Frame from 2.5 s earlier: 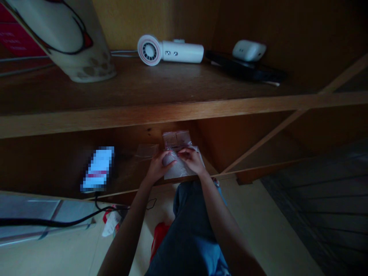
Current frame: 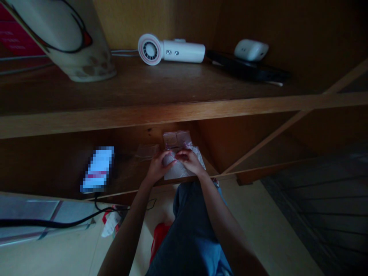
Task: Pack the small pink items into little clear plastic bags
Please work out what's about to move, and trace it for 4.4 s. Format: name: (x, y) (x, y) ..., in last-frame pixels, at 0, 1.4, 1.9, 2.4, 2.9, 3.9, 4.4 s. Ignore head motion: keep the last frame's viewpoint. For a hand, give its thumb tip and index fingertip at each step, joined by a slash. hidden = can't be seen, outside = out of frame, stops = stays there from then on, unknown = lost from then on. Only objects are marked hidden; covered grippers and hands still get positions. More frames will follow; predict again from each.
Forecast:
right hand: (178, 157)/(175, 159) (186, 153)/(185, 152) (185, 151)/(184, 152) (176, 158)/(174, 158) (188, 151)/(186, 150) (184, 154)/(185, 154) (181, 156)/(179, 155)

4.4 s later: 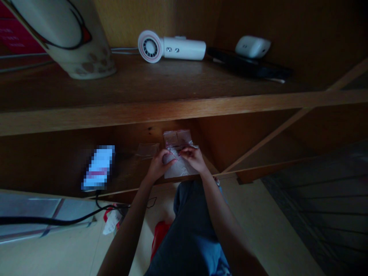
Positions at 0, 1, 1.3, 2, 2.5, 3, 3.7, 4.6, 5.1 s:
small pink item: hidden hidden hidden hidden hidden hidden (184, 152) (184, 151) (175, 155)

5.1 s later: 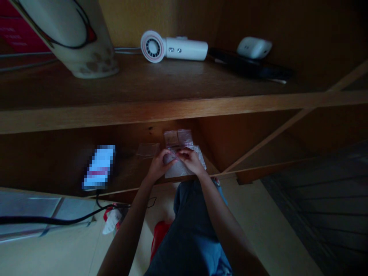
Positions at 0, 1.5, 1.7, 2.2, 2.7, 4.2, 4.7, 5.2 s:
small clear plastic zip bag: (171, 156) (173, 161) (173, 161) (172, 163) (172, 165) (173, 163) (173, 162) (166, 151)
left hand: (175, 161)/(172, 155) (166, 154)/(167, 155) (166, 154)/(167, 156) (169, 156)/(169, 157) (170, 158)/(170, 158) (166, 155)/(169, 157) (168, 155)/(170, 156) (159, 151)/(163, 151)
right hand: (177, 155)/(176, 157) (180, 153)/(179, 152) (178, 155)/(177, 150) (177, 158)/(174, 151) (176, 158)/(173, 152) (178, 155)/(177, 150) (180, 153)/(180, 151) (175, 156)/(177, 152)

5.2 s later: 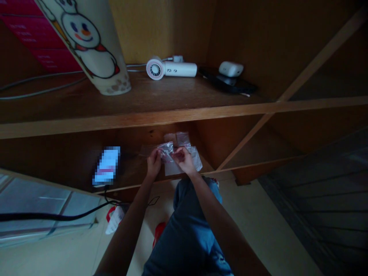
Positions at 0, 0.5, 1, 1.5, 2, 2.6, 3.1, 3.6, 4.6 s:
small clear plastic zip bag: (166, 151) (177, 142) (185, 136) stops
small clear plastic zip bag: (148, 150) (148, 150) (148, 150) (148, 150) (148, 150) (151, 150) (151, 151) (171, 155) (175, 154)
left hand: (160, 151)/(163, 151) (162, 151)/(161, 146) (166, 153)/(167, 152) (165, 153)/(166, 152) (161, 149)/(161, 146) (161, 151)/(159, 146) (161, 150)/(157, 144) (174, 147)/(175, 145) (181, 160)/(177, 145)
right hand: (174, 156)/(175, 152) (177, 152)/(175, 151) (187, 143)/(184, 140) (186, 142)/(185, 138) (187, 150)/(185, 150) (185, 151)/(183, 150) (185, 150)/(182, 150) (177, 154)/(175, 153) (183, 148)/(182, 150)

